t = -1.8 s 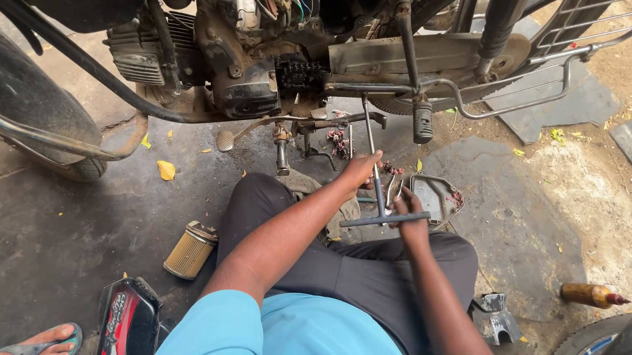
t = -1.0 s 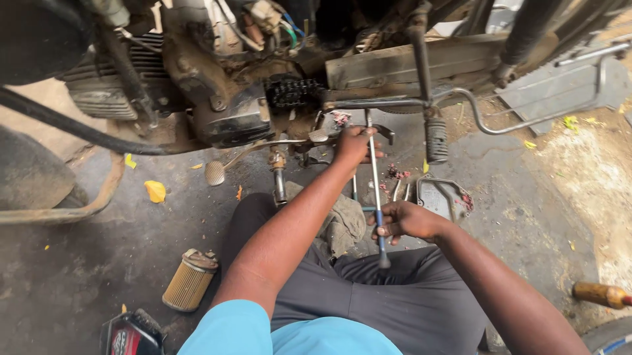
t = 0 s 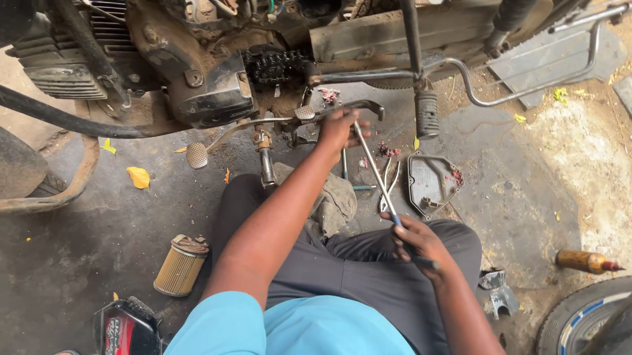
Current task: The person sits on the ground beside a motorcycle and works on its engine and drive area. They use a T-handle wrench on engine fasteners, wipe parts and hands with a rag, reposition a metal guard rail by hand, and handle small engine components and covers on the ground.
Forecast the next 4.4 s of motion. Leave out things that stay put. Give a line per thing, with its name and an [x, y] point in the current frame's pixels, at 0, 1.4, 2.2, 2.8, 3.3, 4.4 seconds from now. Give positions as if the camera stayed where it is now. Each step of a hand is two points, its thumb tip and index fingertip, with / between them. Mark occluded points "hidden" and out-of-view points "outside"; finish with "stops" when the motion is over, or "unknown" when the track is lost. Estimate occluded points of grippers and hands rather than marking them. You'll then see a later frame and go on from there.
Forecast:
T-handle socket wrench with blue grip: [383, 192] outside [590, 208] [506, 171] [500, 164] [499, 163]
left hand: [354, 111]/[358, 111] [186, 280]/[200, 261] [575, 175]/[551, 179] [493, 136]/[490, 140] [490, 136]/[481, 133] [567, 193]/[545, 205]
right hand: [396, 230]/[381, 217] outside outside/[629, 228] [519, 204]/[512, 193] [518, 198]/[503, 189] [493, 209]/[500, 202]

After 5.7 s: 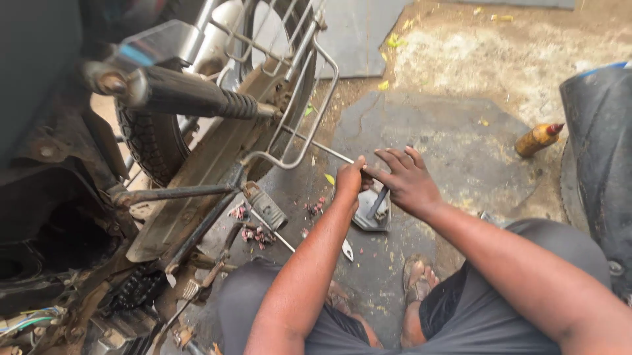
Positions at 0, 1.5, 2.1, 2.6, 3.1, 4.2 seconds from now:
left hand: [362, 157]/[367, 167] [360, 154]/[363, 153] [355, 151]/[358, 151] [355, 152]/[359, 150] [354, 154]/[360, 153] [349, 155]/[356, 154]
right hand: [388, 184]/[374, 157] [389, 183]/[380, 165] [381, 183]/[378, 164] [396, 166]/[378, 200] [404, 178]/[389, 159] [406, 179]/[401, 168]

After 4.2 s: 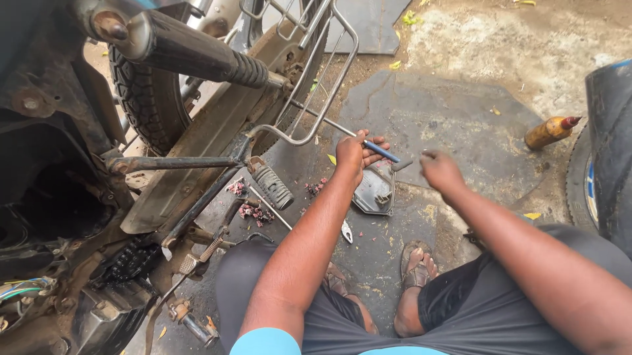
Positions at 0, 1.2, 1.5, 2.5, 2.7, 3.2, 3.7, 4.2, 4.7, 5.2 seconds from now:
T-handle socket wrench with blue grip: [357, 137] [356, 138] [354, 138] [352, 132] [354, 133] [350, 141] [351, 134] [350, 144] [348, 152] [373, 153]
left hand: [360, 132]/[367, 132] [358, 132]/[365, 132] [355, 131]/[363, 131] [353, 128]/[361, 127] [354, 127]/[362, 126] [352, 130]/[355, 129] [344, 124]/[355, 122] [339, 124]/[349, 123] [285, 109]/[294, 108] [293, 149]/[299, 155]
right hand: [418, 160]/[414, 149] [395, 166]/[395, 149] [414, 162]/[415, 134] [396, 167]/[392, 151] [414, 154]/[402, 137] [401, 193]/[377, 176] [397, 178]/[402, 176] [371, 160]/[366, 164] [374, 173]/[370, 174] [399, 152]/[395, 155]

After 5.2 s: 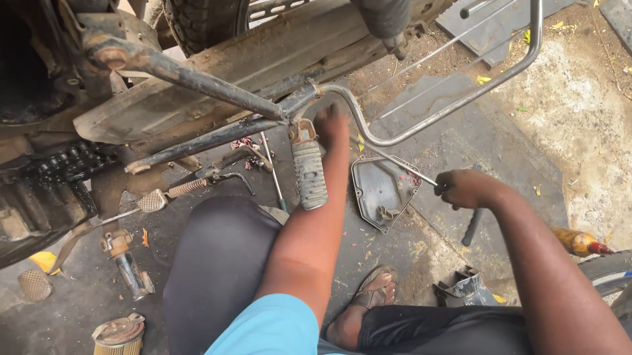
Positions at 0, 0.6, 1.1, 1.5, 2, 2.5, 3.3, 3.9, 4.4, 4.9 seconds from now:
T-handle socket wrench with blue grip: [420, 176] [388, 216] [327, 245] [284, 225] [261, 247] [243, 255] [263, 249] [279, 264] [274, 259] [283, 240]
left hand: [338, 106]/[339, 114] [308, 149]/[306, 151] [263, 151]/[276, 154] [247, 149]/[255, 135] [274, 289]/[267, 271] outside/[256, 339] [314, 296]/[306, 285] [296, 260]/[302, 278] [293, 244]/[297, 261] [289, 240]/[301, 257]
right hand: [446, 196]/[438, 193] [414, 243]/[404, 218] [344, 332]/[343, 284] [291, 285]/[288, 255] [279, 283]/[281, 262] [276, 316]/[282, 298] outside outside/[259, 342] [328, 346]/[325, 303] [337, 315]/[341, 281]

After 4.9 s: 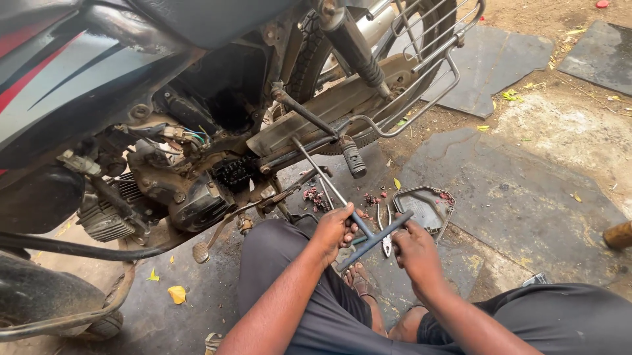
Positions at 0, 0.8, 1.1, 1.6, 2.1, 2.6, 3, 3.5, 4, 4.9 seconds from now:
T-handle socket wrench with blue grip: [346, 203] [342, 202] [338, 201] [336, 199] [337, 199] [333, 202] [331, 200] [335, 200] [339, 199] [326, 197]
left hand: [349, 204]/[359, 217] [346, 203]/[354, 216] [341, 199]/[352, 212] [336, 195]/[350, 207] [338, 198]/[351, 211] [331, 197]/[345, 210] [326, 193]/[340, 205] [329, 191]/[344, 203] [332, 190]/[345, 202] [312, 189]/[324, 199]
right hand: [392, 239]/[390, 229] [399, 238]/[390, 217] [371, 274]/[367, 252] [358, 286]/[345, 253] [382, 250]/[384, 214] [389, 240]/[381, 225] [363, 277]/[358, 248] [357, 288]/[340, 257] [381, 240]/[360, 260] [378, 240]/[372, 219]

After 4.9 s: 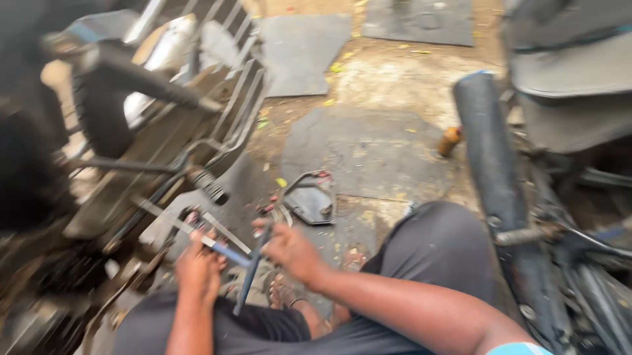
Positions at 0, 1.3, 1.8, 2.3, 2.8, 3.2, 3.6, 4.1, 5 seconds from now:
T-handle socket wrench with blue grip: [202, 238] hidden hidden [272, 282] [320, 201] [298, 158] [306, 133] [304, 131] [301, 124]

